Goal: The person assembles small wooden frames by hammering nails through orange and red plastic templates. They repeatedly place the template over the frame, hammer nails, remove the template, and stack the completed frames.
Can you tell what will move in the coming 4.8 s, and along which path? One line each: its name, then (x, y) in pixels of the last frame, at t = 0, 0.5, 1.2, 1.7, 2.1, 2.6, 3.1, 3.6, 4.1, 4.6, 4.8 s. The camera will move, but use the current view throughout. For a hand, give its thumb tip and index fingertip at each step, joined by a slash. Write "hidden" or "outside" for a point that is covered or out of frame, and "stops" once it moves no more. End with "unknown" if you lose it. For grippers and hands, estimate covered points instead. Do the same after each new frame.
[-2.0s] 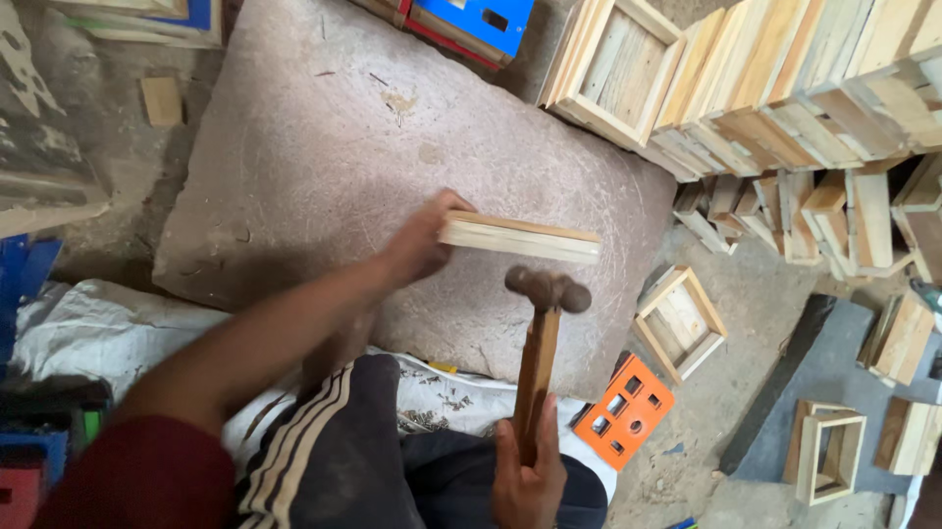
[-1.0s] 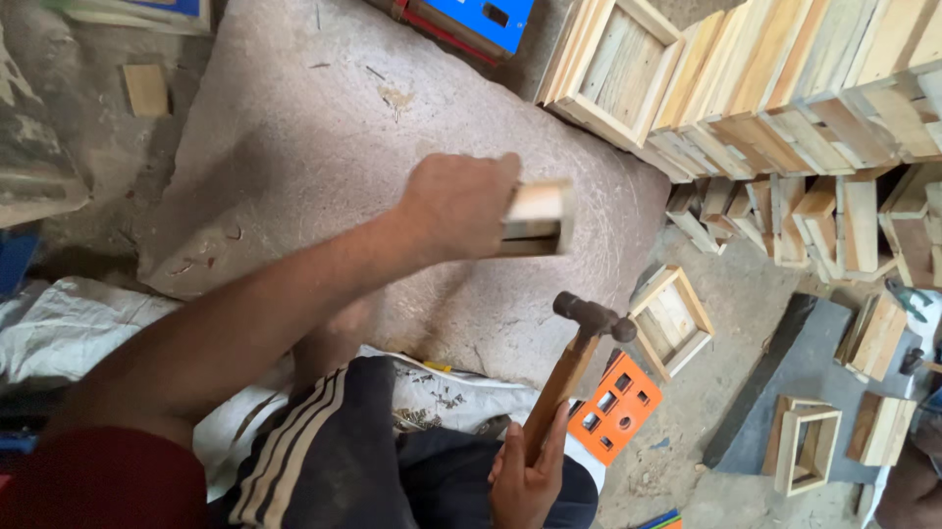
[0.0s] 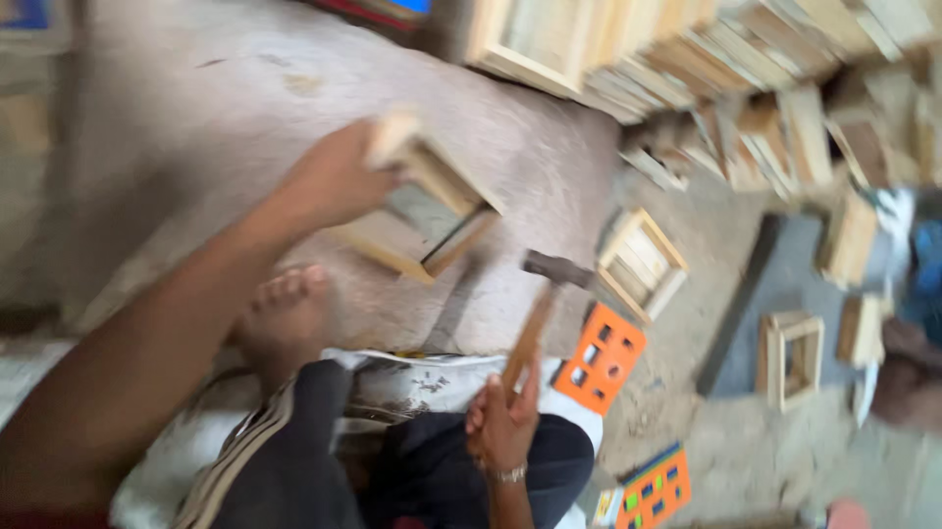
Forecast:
shallow wooden box frame: (417, 203) (398, 229) (430, 238) (411, 233) (413, 234) (415, 238) (424, 225) (421, 224) (431, 226) stops
orange plastic plate with cutouts: (599, 359) (599, 359) (621, 349) (436, 232) (425, 233) (420, 235) (426, 222) stops
left hand: (409, 176)/(397, 151) (376, 286)/(365, 232) (401, 288)/(409, 258) (360, 198)/(360, 180) (361, 183)/(380, 162) (367, 178)/(373, 158) (375, 173)/(375, 151) (370, 168)/(372, 145) (372, 225)/(358, 228) (373, 423)/(376, 421) (381, 397)/(376, 392)
right hand: (492, 378)/(532, 349) (563, 368)/(568, 364) (578, 357)/(588, 354) (432, 302)/(438, 279) (430, 300)/(430, 278) (425, 304)/(441, 269) (440, 293)/(462, 260) (438, 293)/(462, 259) (430, 292)/(487, 246) (500, 367)/(546, 346) (496, 381)/(537, 362)

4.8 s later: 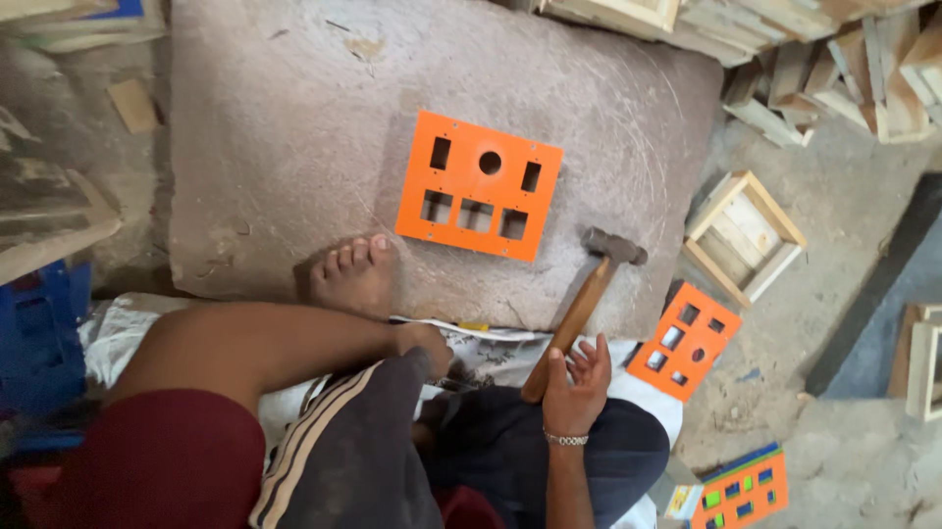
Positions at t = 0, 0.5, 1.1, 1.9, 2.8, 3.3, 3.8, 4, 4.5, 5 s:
ball-peen hammer with wooden handle: (589, 297) (590, 292) (585, 300) (588, 298) (597, 294) (586, 270) (559, 195) stops
left hand: (442, 363)/(438, 358) (448, 383)/(454, 384) (486, 357)/(485, 357) (491, 273)/(500, 268) (524, 148)/(534, 145) (522, 149)/(532, 145) (520, 152)/(519, 91) (521, 151)/(515, 89) stops
right hand: (554, 353)/(600, 334) (552, 342)/(592, 324) (552, 345)/(591, 328) (553, 343)/(593, 327) (562, 341)/(567, 333) (555, 324)/(596, 291) (539, 265)/(571, 227) stops

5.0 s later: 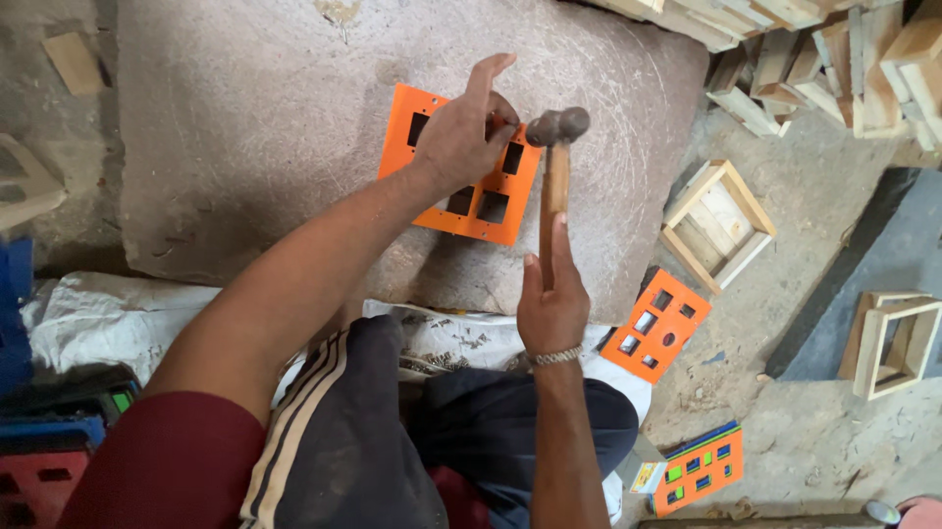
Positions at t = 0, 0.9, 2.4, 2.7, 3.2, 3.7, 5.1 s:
ball-peen hammer with wooden handle: (555, 184) (541, 182) (551, 293) (557, 293) (545, 289) (561, 303) (488, 187)
left hand: (507, 134)/(504, 62) (489, 123)/(497, 74) unknown
right hand: (529, 253)/(566, 212) (515, 254)/(544, 217) (514, 330)/(551, 307) (517, 333)/(556, 310) (513, 329)/(549, 303) (528, 335)/(566, 309) (467, 259)/(499, 212)

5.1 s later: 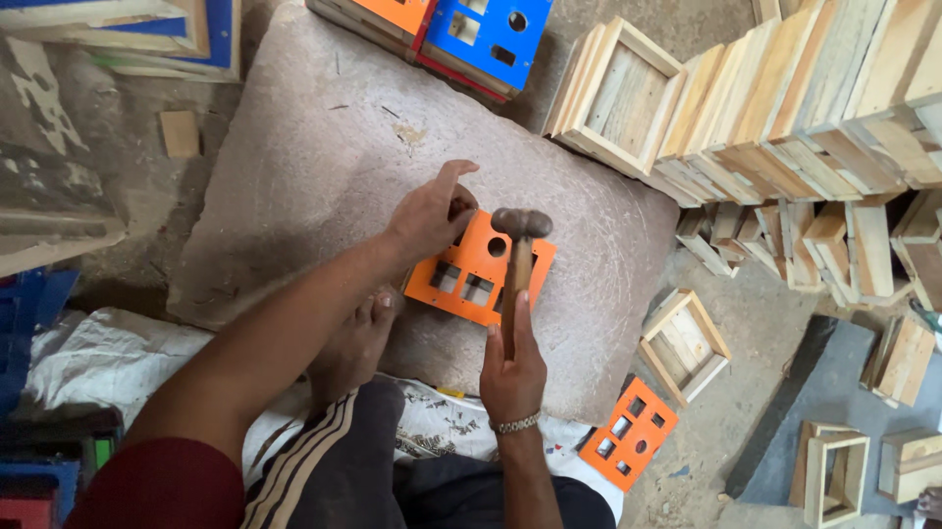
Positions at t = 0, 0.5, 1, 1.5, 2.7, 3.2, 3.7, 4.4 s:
ball-peen hammer with wooden handle: (518, 272) (512, 256) (542, 262) (515, 257) (554, 401) (593, 405) (604, 370) (595, 377)
shallow wooden box frame: (480, 270) (480, 270) (480, 270) (480, 270) (485, 267) (532, 275) (533, 273) (533, 267)
orange plastic plate with cutouts: (481, 266) (481, 266) (481, 266) (481, 266) (487, 263) (507, 274) (506, 272) (515, 270)
left hand: (470, 214)/(472, 167) (470, 214)/(465, 169) (463, 212)/(462, 168) (454, 203)/(455, 173) (462, 327)/(537, 253) (501, 335)/(511, 243) (501, 334)/(513, 244) (517, 330)/(524, 235)
right hand: (493, 330)/(525, 293) (492, 315)/(520, 274) (516, 324)/(551, 287) (489, 312)/(519, 276) (516, 422)/(562, 405) (551, 436)/(599, 409) (560, 433)/(603, 397) (553, 440)/(606, 401)

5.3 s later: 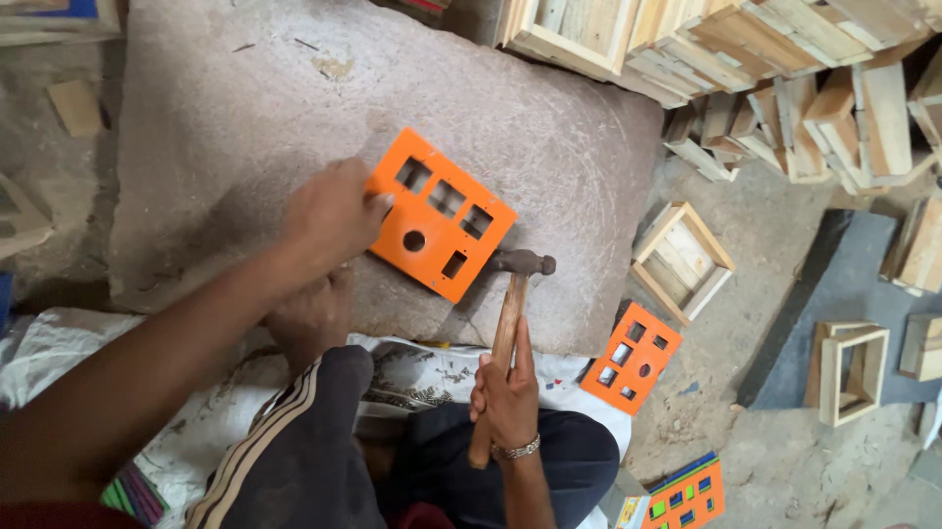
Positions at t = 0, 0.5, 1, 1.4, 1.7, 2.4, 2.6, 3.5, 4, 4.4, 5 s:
ball-peen hammer with wooden handle: (506, 326) (509, 331) (505, 331) (506, 332) (505, 331) (514, 280) (514, 245) (675, 303) (513, 256) (502, 244) (493, 244)
left hand: (388, 200)/(366, 184) (396, 386)/(399, 383) (436, 372)/(440, 370) (466, 178)/(477, 177) (476, 184)/(479, 185) (474, 189)/(479, 182) (472, 190)/(473, 154) (466, 188)/(467, 144) (467, 191)/(467, 144) (467, 191)/(464, 144) (455, 176)/(456, 146)
right hand: (486, 359)/(522, 321) (489, 362)/(521, 330) (487, 360)/(519, 327) (487, 361)/(520, 329) (491, 361)/(520, 326) (491, 327)/(528, 292) (491, 302)/(521, 265) (562, 335)/(633, 313) (489, 313)/(523, 280) (483, 299)/(511, 264) (493, 294)/(527, 258)

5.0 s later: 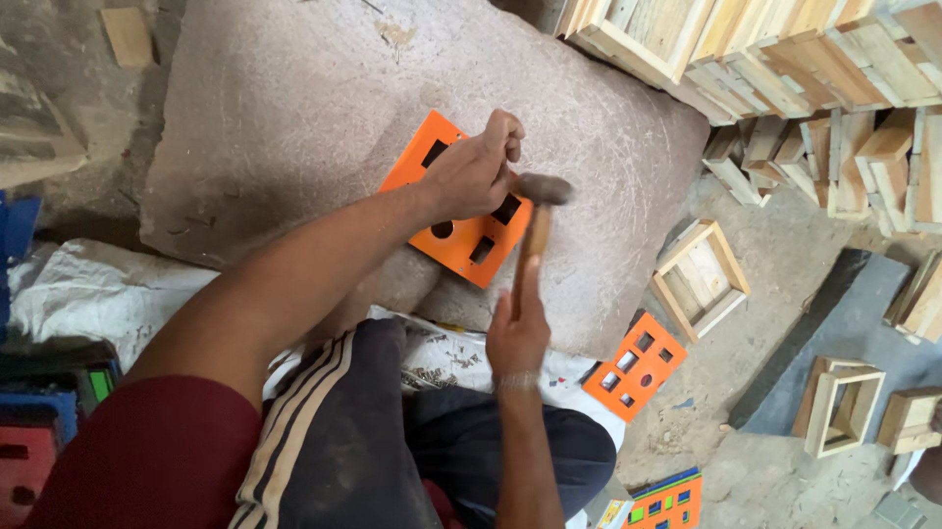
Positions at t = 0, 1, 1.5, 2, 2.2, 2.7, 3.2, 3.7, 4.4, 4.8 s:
ball-peen hammer with wooden handle: (533, 242) (547, 334) (549, 327) (549, 333) (547, 329) (542, 332) (528, 314) (496, 205) (528, 206) (534, 241)
left hand: (501, 168)/(509, 138) (422, 377)/(425, 365) (406, 373)/(406, 369) (415, 375)/(415, 379) (443, 358)/(446, 363) (452, 132)/(457, 129) (457, 138)/(454, 137) (450, 138)/(439, 85) (445, 136)/(433, 80) (449, 145)/(451, 142)
right hand: (525, 293)/(566, 261) (526, 355)/(549, 332) (526, 350)/(526, 342) (527, 351)/(528, 340) (525, 357)/(525, 344) (527, 373)/(526, 337) (490, 360)/(519, 332) (473, 278)/(515, 241) (499, 280)/(546, 243) (494, 307)/(542, 274)

